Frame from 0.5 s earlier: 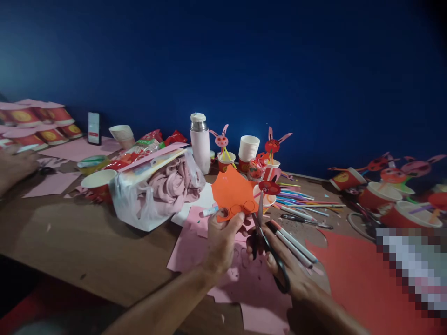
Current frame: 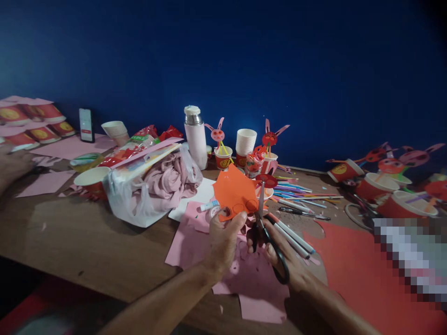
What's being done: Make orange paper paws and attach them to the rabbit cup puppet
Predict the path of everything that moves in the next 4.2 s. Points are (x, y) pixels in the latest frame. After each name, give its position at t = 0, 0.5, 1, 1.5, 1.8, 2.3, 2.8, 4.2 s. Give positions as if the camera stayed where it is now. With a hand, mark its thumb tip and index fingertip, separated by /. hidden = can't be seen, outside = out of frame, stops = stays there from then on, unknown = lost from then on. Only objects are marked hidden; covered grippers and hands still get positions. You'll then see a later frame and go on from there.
left hand: (246, 210)/(246, 215) (245, 213)/(243, 217) (246, 214)/(244, 220) (247, 215)/(246, 219) (247, 213)/(246, 217) (248, 213)/(247, 221) (247, 215)/(244, 222) (247, 217)/(243, 226)
right hand: (261, 243)/(247, 226) (262, 244)/(248, 227) (264, 245)/(250, 238) (267, 246)/(252, 234) (267, 247)/(250, 233) (260, 252)/(249, 241) (260, 253)/(249, 244) (262, 255)/(253, 248)

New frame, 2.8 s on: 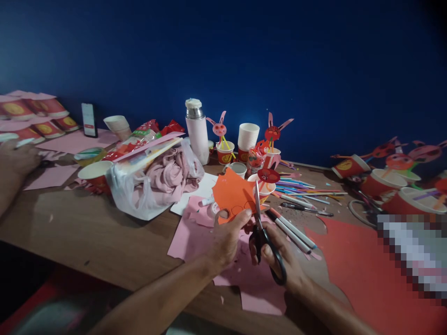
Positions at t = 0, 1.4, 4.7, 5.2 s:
right hand: (261, 247)/(250, 238) (264, 248)/(254, 242) (262, 256)/(252, 247) (261, 258)/(253, 247)

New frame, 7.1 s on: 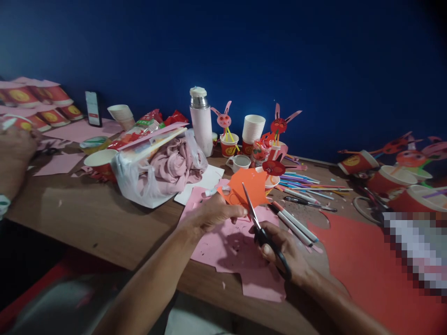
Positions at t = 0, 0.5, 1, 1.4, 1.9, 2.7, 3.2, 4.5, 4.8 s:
orange paper sheet with drawn outlines: (247, 189) (252, 185) (255, 185) (254, 187) (255, 190) (258, 195) (260, 194) (266, 196) (266, 198)
right hand: (258, 247)/(256, 245) (260, 242)/(254, 235) (262, 246)/(254, 239) (264, 245)/(254, 240) (259, 250)/(250, 243) (257, 249)/(255, 243) stops

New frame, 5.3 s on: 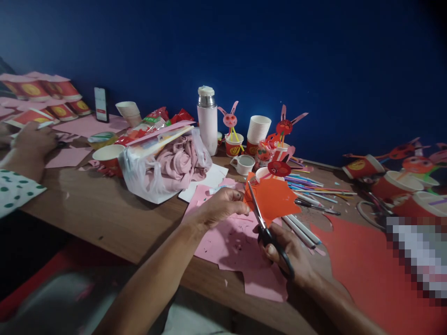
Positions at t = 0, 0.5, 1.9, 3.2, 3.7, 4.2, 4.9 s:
black-handled scissors: (263, 226) (261, 227) (275, 222) (266, 225) stops
orange paper sheet with drawn outlines: (270, 198) (271, 204) (288, 199) (280, 211) (280, 211) (280, 214) (278, 217)
left hand: (249, 211)/(250, 212) (249, 214)/(253, 213) (266, 209)/(261, 215) (256, 204)/(249, 208) (255, 205)/(247, 209) (255, 206)/(248, 209) (252, 208)/(251, 209)
right hand: (265, 246)/(260, 244) (261, 246)/(265, 248) (276, 239)/(263, 235) (264, 239)/(258, 247) (265, 237)/(259, 244) unknown

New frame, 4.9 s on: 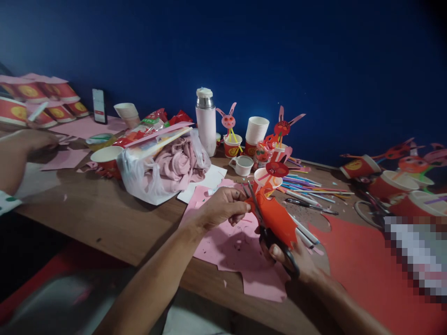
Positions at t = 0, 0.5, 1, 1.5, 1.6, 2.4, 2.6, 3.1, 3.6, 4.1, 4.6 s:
black-handled scissors: (263, 224) (262, 223) (263, 223) (268, 219) (268, 221) (253, 235) (252, 232) (283, 219) (297, 209) (294, 210) (272, 220)
orange paper sheet with drawn outlines: (276, 217) (275, 218) (276, 218) (282, 216) (281, 216) (255, 218) stops
small orange paper paw cutout: hidden hidden hidden hidden hidden (234, 212) (226, 212) (250, 204) (276, 218) (275, 224) (256, 196)
left hand: (250, 208)/(249, 210) (251, 211)/(248, 211) (253, 209)/(249, 211) (262, 205)/(254, 210) (262, 206)/(253, 210) (237, 218)/(232, 220) (230, 219)/(224, 221) (251, 211)/(249, 211) (275, 228)/(273, 227) (280, 223)/(273, 223) (257, 200)/(254, 198)
right hand: (271, 248)/(271, 252) (266, 244)/(267, 241) (268, 243)/(268, 241) (267, 238)/(272, 244) (266, 238)/(272, 244) (256, 247)/(261, 275) (268, 226)/(248, 250) (278, 245)/(267, 224) (279, 226)/(284, 207) (276, 225)/(282, 210) (267, 240)/(265, 226)

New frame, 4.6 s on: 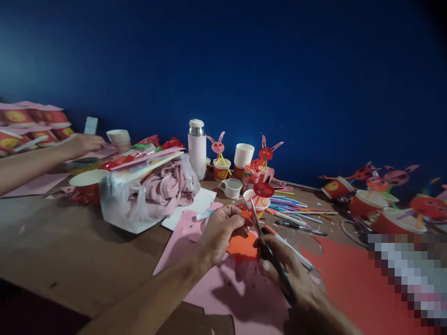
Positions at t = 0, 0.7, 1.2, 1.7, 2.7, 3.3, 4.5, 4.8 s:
left hand: (246, 220)/(242, 219) (249, 224)/(246, 225) (249, 226)/(247, 226) (250, 225)/(248, 226) (248, 226)/(248, 226) (246, 227)/(247, 226) (249, 229)/(250, 229) (249, 229)/(249, 230)
right hand: (258, 266)/(256, 250) (258, 263)/(252, 253) (258, 262)/(251, 251) (259, 260)/(252, 249) (259, 265)/(254, 259) stops

